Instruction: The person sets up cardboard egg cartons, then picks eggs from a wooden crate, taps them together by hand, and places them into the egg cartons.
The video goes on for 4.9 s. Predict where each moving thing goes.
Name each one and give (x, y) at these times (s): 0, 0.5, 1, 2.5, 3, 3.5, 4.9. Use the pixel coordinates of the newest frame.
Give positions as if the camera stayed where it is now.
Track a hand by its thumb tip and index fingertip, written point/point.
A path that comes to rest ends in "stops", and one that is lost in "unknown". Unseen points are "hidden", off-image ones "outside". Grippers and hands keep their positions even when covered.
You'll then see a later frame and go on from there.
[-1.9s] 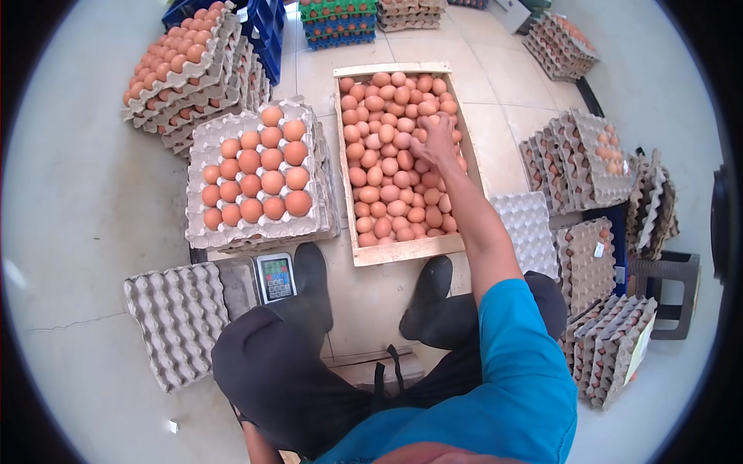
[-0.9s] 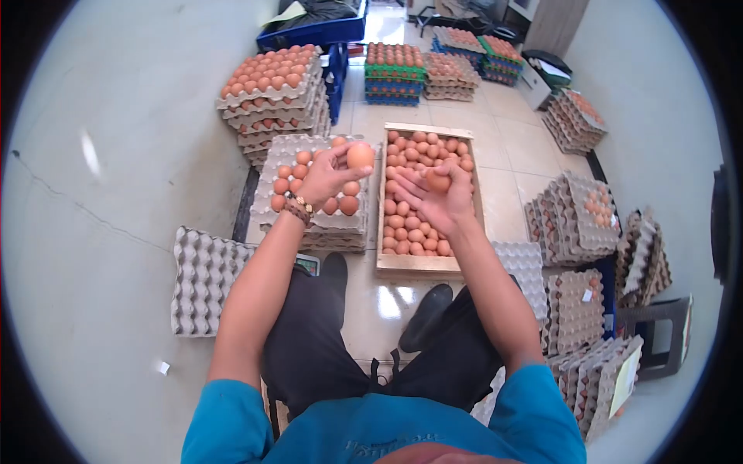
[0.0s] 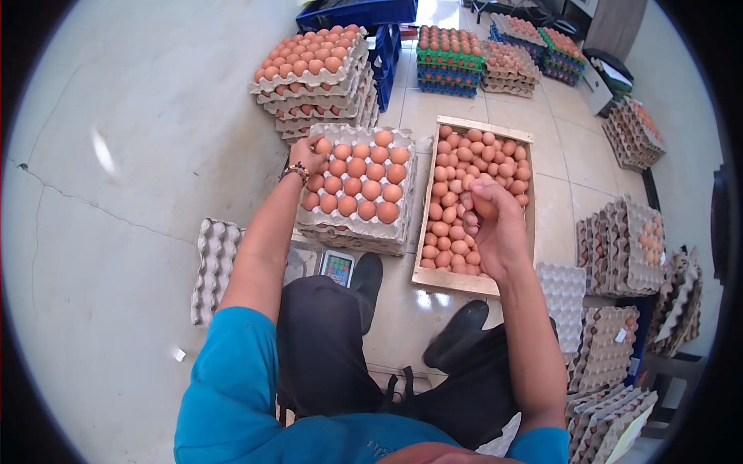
brown egg: (482, 190) (450, 201) (426, 191) (499, 415) (494, 422) stops
brown egg: hidden hidden hidden hidden hidden (501, 220) (519, 416)
brown egg: hidden hidden hidden hidden hidden (502, 233) (523, 254)
brown egg: hidden hidden hidden hidden hidden (505, 244) (521, 297)
left hand: (327, 156)/(323, 137) (375, 158)/(384, 132) (429, 214)/(427, 183) (482, 239)/(482, 217) (484, 239)/(478, 220) (507, 207)/(502, 226) (510, 239)/(511, 230)
right hand: (480, 185)/(476, 187) (466, 186)/(447, 174) (455, 178)/(443, 177) (500, 415)/(508, 415) (495, 436)/(498, 434) (538, 372)/(539, 368) (516, 414)/(523, 416)

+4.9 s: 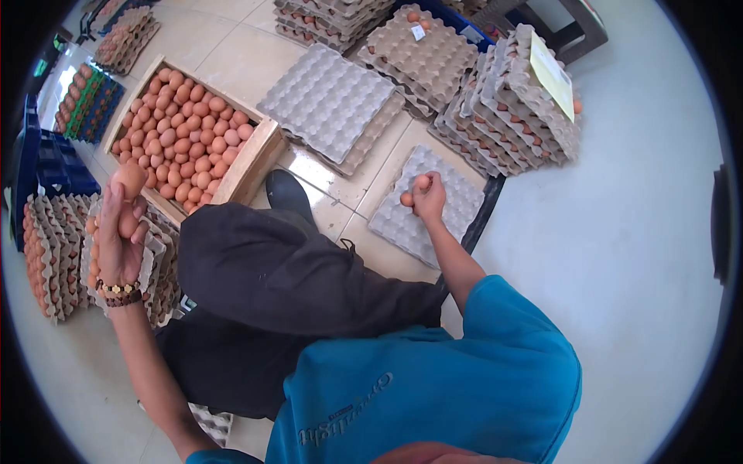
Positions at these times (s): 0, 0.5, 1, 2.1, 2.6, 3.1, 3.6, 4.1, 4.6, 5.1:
brown egg: (128, 180) (185, 174) (263, 155) (426, 195) stops
brown egg: (129, 219) (156, 205) (149, 193) (184, 185) (274, 133) (438, 170) (420, 179) stops
left hand: (115, 189)/(124, 173) (184, 191)/(174, 167) (126, 173)/(152, 162) (134, 163)/(193, 155) (97, 171)/(156, 154) unknown
right hand: (419, 184)/(428, 177) (229, 190)/(224, 141) (272, 135)/(246, 127) (322, 154)/(317, 135) (267, 131)/(264, 127) (433, 171)/(442, 163) (264, 135)/(261, 120) (167, 165)/(140, 149) (163, 164)/(141, 158) (160, 158)/(147, 154)

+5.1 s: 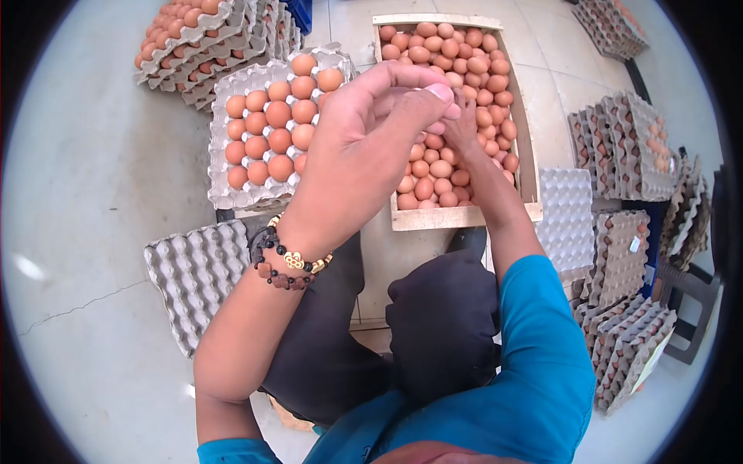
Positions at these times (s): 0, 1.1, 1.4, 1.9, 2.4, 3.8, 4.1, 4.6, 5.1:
brown egg: hidden hidden hidden hidden (467, 152) (538, 361) (540, 355) (544, 346) (544, 346)
brown egg: hidden hidden hidden hidden hidden (629, 400) (640, 392) (606, 374) (556, 242)
brown egg with a dark spot: hidden (479, 82) (432, 152) (388, 206) (411, 171) (477, 229) (508, 264) (528, 330) (483, 200)
left hand: (431, 86)/(449, 86) (420, 91)/(420, 93) (389, 59)/(513, 77) (356, 105)/(471, 105) (402, 117)/(503, 117) (534, 155)/(554, 178) (573, 212)/(560, 205) (599, 305)/(583, 298) (449, 122)/(525, 159)
right hand: (435, 106)/(430, 88) (462, 87)/(477, 61) (418, 176)/(409, 106) (400, 256)/(369, 190) (459, 198)/(468, 124) (541, 360)/(544, 364) (543, 345)/(548, 345) (579, 335)/(618, 300) (590, 221)/(561, 181)

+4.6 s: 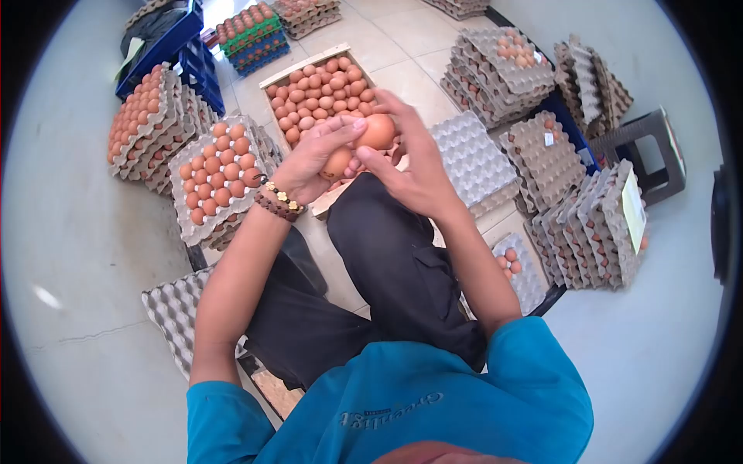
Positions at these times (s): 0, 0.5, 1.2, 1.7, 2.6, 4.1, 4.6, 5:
brown egg: (376, 131) (346, 123) (524, 314) (524, 305) (522, 272) hidden hidden hidden
brown egg with a dark spot: (336, 160) (298, 129) (301, 114) (352, 116) (447, 207) hidden hidden hidden
left hand: (360, 118)/(368, 130) (261, 105)/(308, 101) (294, 105)/(311, 97) (344, 113)/(358, 108) (369, 156)/(369, 143) (272, 97)/(275, 92) (290, 96)/(292, 88) (294, 99)/(294, 93)
right hand: (373, 144)/(377, 109) (380, 106)/(354, 102) (528, 307)/(530, 306) (518, 279)/(523, 276) (448, 193)/(446, 194) (350, 135)/(349, 104) (356, 138)/(348, 113) (355, 132)/(352, 115)

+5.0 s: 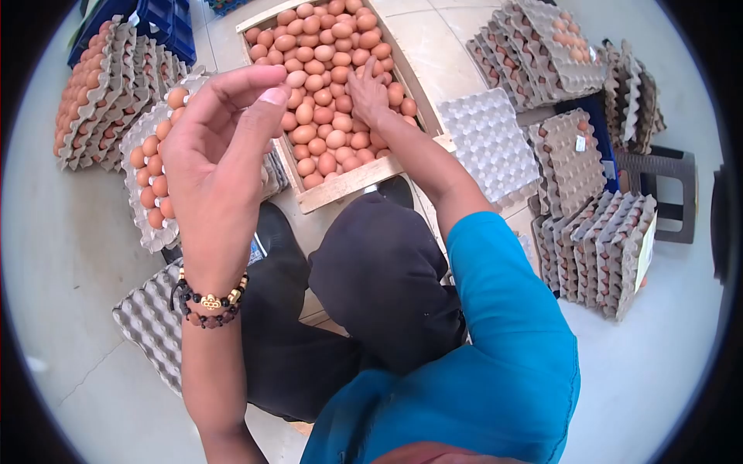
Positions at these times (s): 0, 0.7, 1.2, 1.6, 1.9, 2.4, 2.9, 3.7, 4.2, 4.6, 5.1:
brown egg: hidden hidden hidden (379, 89) (328, 153) (217, 201) (214, 188) (134, 228) (139, 230) stops
light brown egg: hidden hidden (381, 69) (417, 103) (410, 155) (396, 192) (396, 181) (431, 157) (382, 233) (318, 351) (252, 315)
brown egg: hidden hidden hidden (425, 145) (432, 216) (424, 234) (433, 240) (456, 232) (432, 294) (379, 316) (365, 204)
left hand: (276, 94)/(277, 75) (266, 102)/(273, 84) (274, 101)/(280, 86) (338, 124)/(331, 78) (353, 189)/(354, 95) (240, 228)/(272, 85) (183, 168)/(254, 87) (146, 227)/(129, 212) (120, 237)/(113, 210) (343, 346)/(326, 267) (241, 279)/(245, 193)
right hand: (361, 97)/(360, 76) (361, 92)/(365, 73) (372, 76)/(376, 69) (404, 108)/(394, 88) (380, 158)/(361, 126) (437, 151)/(368, 137) (430, 136)/(363, 118) (452, 133)/(406, 107) (417, 201)/(354, 152) (327, 260)/(281, 256) (418, 145)/(351, 153)

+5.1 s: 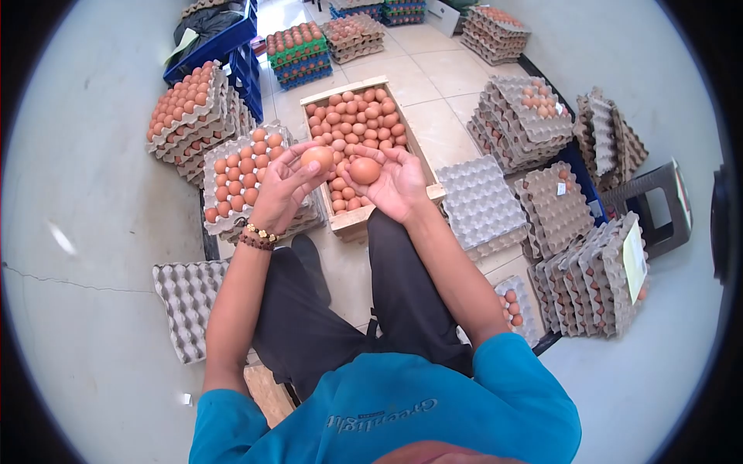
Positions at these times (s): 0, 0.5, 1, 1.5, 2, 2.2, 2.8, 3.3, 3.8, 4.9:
light brown egg: (317, 160) (339, 168) (307, 164) (279, 149) (190, 201) (173, 207) (178, 200) (210, 199) stops
brown egg: (365, 171) (330, 196) (352, 174) (374, 154) (516, 281) (522, 288) (511, 295) (505, 292) hidden hidden
left hand: (314, 160)/(319, 145) (326, 161)/(351, 169) (329, 165)/(314, 155) (305, 152)/(297, 132) (188, 192)/(197, 189) (167, 199)/(175, 203) (180, 195)/(172, 197) (208, 199)/(205, 192) (227, 283)/(224, 276) (270, 339)/(269, 336)
right hand: (386, 144)/(360, 146) (330, 180)/(334, 153) (338, 161)/(328, 160) (389, 143)/(372, 142) (523, 281)/(518, 273) (525, 289)/(523, 283) (522, 286)/(523, 289) (522, 270)/(522, 266) (381, 182)/(381, 168) (342, 114)/(352, 100)

